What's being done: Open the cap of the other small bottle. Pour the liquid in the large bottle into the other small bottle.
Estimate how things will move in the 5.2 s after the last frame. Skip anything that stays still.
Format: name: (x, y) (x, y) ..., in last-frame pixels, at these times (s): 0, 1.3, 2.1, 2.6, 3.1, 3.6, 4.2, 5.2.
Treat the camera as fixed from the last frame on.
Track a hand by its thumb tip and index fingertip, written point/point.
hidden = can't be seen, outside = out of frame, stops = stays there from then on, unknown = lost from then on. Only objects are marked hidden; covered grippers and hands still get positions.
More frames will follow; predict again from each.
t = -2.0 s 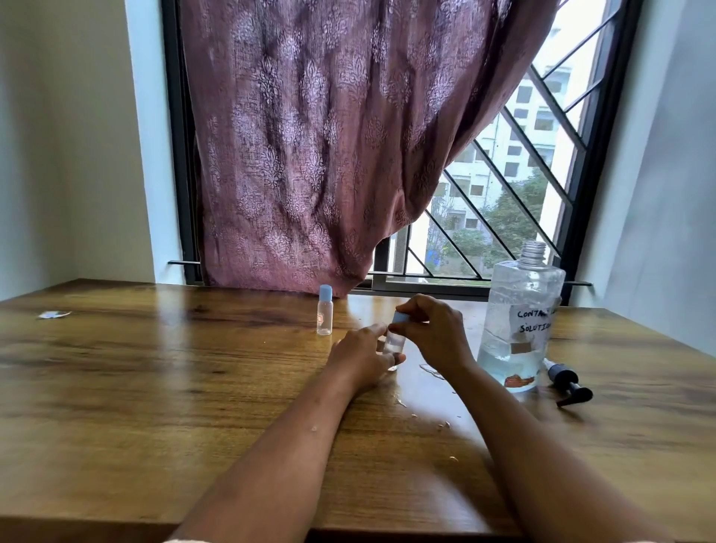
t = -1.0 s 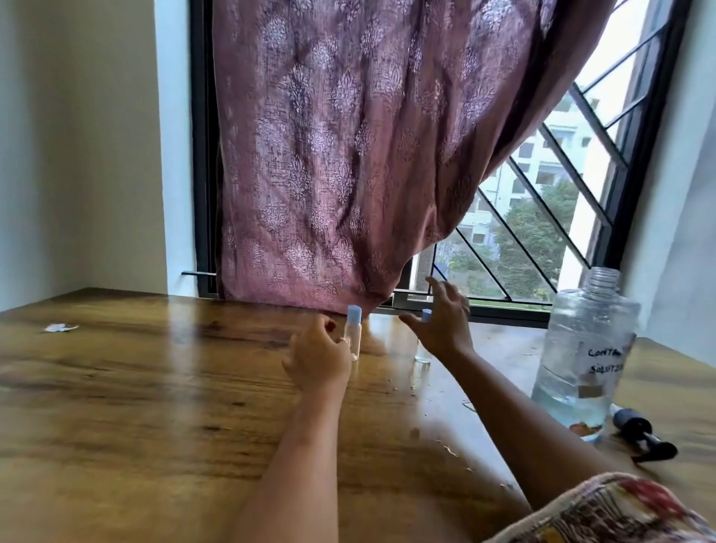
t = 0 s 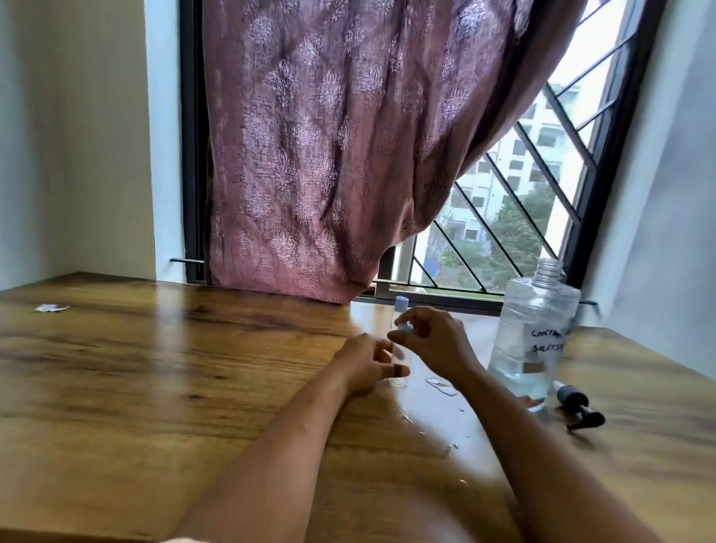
small clear bottle with red mark: (398, 362) (404, 361) (406, 360) (407, 361) (392, 356) (395, 357) (413, 363) (404, 358)
small blue cap: (404, 329) (410, 331) (412, 330) (424, 310) (439, 322) (424, 355) stops
large clear contact solution bottle: (533, 339) (533, 339) (533, 339) (533, 339) (533, 339) (533, 339) (533, 339) (490, 344)
left hand: (410, 371)/(404, 359) (410, 367)/(410, 358) (412, 368)/(412, 360) (412, 369)/(411, 360) (401, 359)/(395, 349) (406, 361)/(397, 348) (425, 367)/(411, 352) (416, 363)/(400, 331)
right hand: (388, 334)/(396, 323) (402, 339)/(398, 327) (403, 335)/(402, 322) (410, 319)/(413, 304) (425, 323)/(431, 319) (415, 361)/(418, 345) (496, 301)/(583, 276) (483, 369)/(458, 302)

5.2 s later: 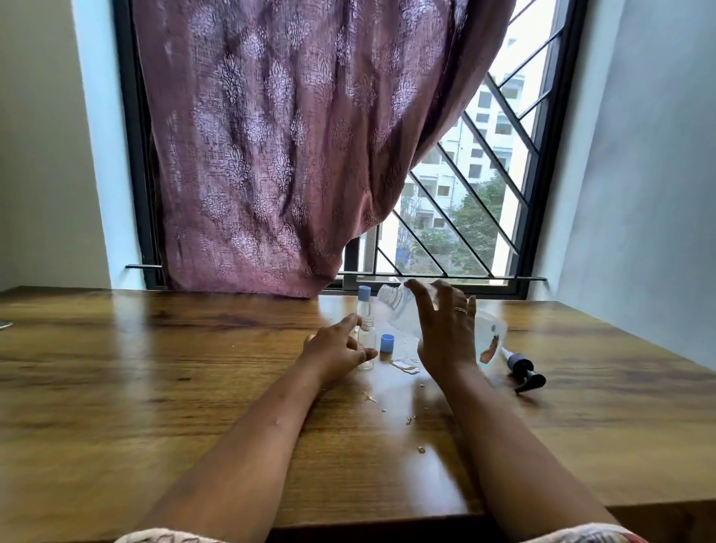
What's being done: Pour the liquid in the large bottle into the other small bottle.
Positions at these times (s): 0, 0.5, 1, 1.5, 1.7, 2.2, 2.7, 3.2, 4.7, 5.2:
large clear contact solution bottle: (445, 324) (441, 327) (442, 322) (444, 316) (445, 315) (444, 312) (445, 310) (445, 307) stops
right hand: (440, 347)/(414, 286) (439, 354)/(404, 295) (437, 347)/(401, 290) (443, 336)/(402, 286) (442, 334)/(401, 286) (441, 330)/(398, 284) (442, 329)/(397, 282) (442, 327)/(395, 282) stops

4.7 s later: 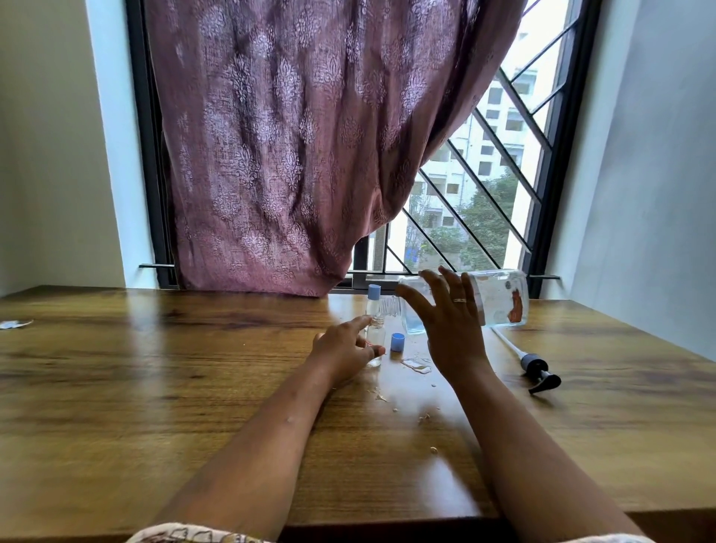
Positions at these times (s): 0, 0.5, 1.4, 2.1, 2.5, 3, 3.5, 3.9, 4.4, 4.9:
large clear contact solution bottle: (456, 302) (456, 302) (456, 300) (457, 300) (456, 300) (457, 299) (456, 299) (456, 300) (441, 301) (452, 307)
right hand: (452, 321)/(404, 279) (452, 321)/(405, 279) (451, 321)/(405, 278) (452, 320)/(406, 277) (453, 320)/(405, 276) (454, 318)/(407, 277) (454, 320)/(406, 276) (454, 319)/(407, 275) (424, 320)/(435, 258) (429, 291)/(481, 252)

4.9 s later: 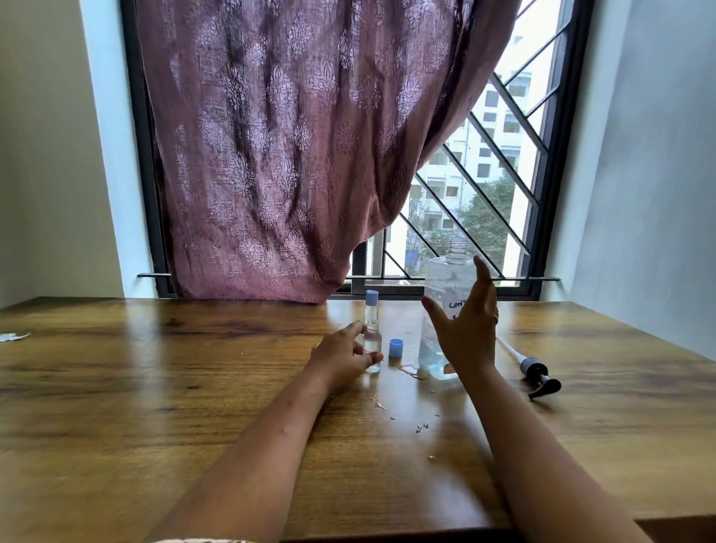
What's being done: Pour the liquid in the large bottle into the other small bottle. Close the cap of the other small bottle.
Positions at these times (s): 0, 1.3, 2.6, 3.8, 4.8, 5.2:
small clear bottle with red mark: (373, 347) (364, 344) (379, 352) (382, 353) (340, 322) (340, 325)
small blue cap: (395, 348) (389, 339) (381, 325) (387, 326) (339, 301) (339, 302)
left hand: (383, 354)/(368, 326) (375, 350)/(361, 332) (386, 356)/(384, 333) (394, 357)/(383, 336) (327, 333)/(331, 319) (347, 336)/(348, 315)
right hand: (426, 296)/(477, 257) (393, 344)/(384, 331) (373, 345)/(386, 306) (370, 329)/(383, 314) (329, 323)/(345, 318) (367, 312)/(358, 297)

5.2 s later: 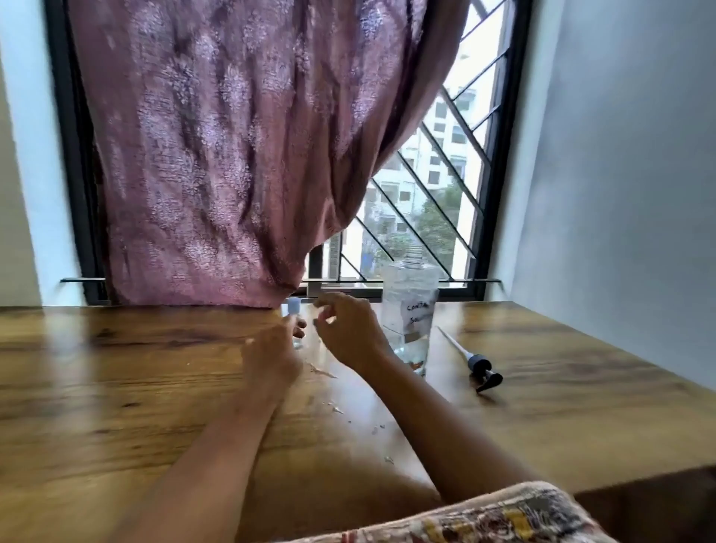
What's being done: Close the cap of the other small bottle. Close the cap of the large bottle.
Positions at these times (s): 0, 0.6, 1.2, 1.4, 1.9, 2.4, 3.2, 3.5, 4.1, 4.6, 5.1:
large clear contact solution bottle: (407, 317) (407, 317) (398, 316) (390, 317) (388, 316) (394, 317) (397, 313) (394, 314) (393, 314) (390, 314) (387, 314)
black pump cap with tube: (480, 365) (476, 366) (486, 294) (521, 237) (566, 125) (532, 142) (435, 222) (431, 219) (407, 241) (404, 240) (395, 237)
left hand: (302, 340)/(303, 319) (398, 349)/(370, 312) (413, 332)/(373, 298) (406, 332)/(367, 297) (400, 333)/(365, 297) (401, 335)/(371, 296) (402, 337)/(374, 294) (401, 335)/(372, 294) (401, 333)/(369, 294) (400, 334)/(369, 296) (400, 328)/(366, 294)
right hand: (322, 315)/(313, 301) (491, 369)/(457, 361) (467, 303)/(474, 290) (495, 234)/(500, 234) (538, 129)/(541, 134) (506, 143)/(506, 149) (412, 243)/(417, 241) (411, 230)/(430, 208) (390, 245)/(408, 233) (375, 246)/(402, 234) (387, 242)/(388, 230)

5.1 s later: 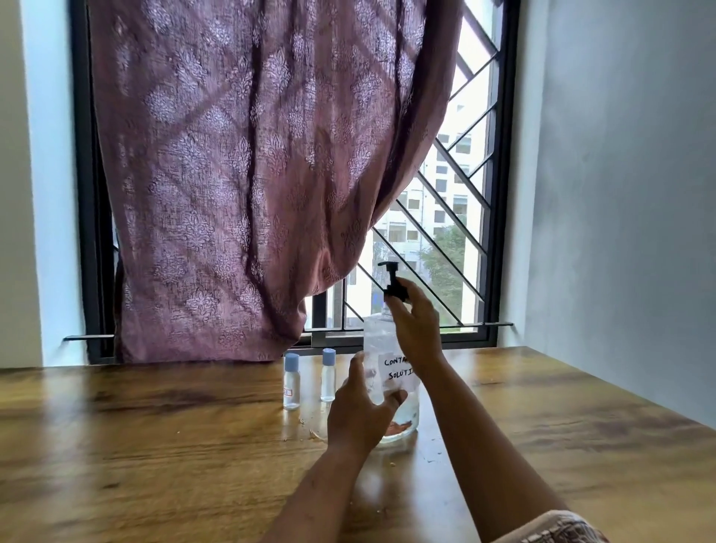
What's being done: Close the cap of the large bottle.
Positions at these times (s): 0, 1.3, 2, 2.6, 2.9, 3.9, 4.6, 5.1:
large clear contact solution bottle: (392, 373) (397, 372) (396, 372) (396, 372) (397, 373) (397, 372) (400, 371) (404, 358)
left hand: (405, 389)/(368, 350) (411, 392)/(374, 351) (411, 393)/(373, 351) (410, 392)/(373, 350) (411, 394)/(373, 351) (409, 392)/(372, 350) (413, 391)/(373, 350) (386, 405)/(380, 357)
right hand: (388, 296)/(388, 283) (382, 299)/(409, 291) (380, 297)/(399, 287) (386, 295)/(395, 285) (388, 298)/(402, 295) (385, 296)/(389, 298) (376, 331)/(399, 297) (381, 365)/(422, 334)

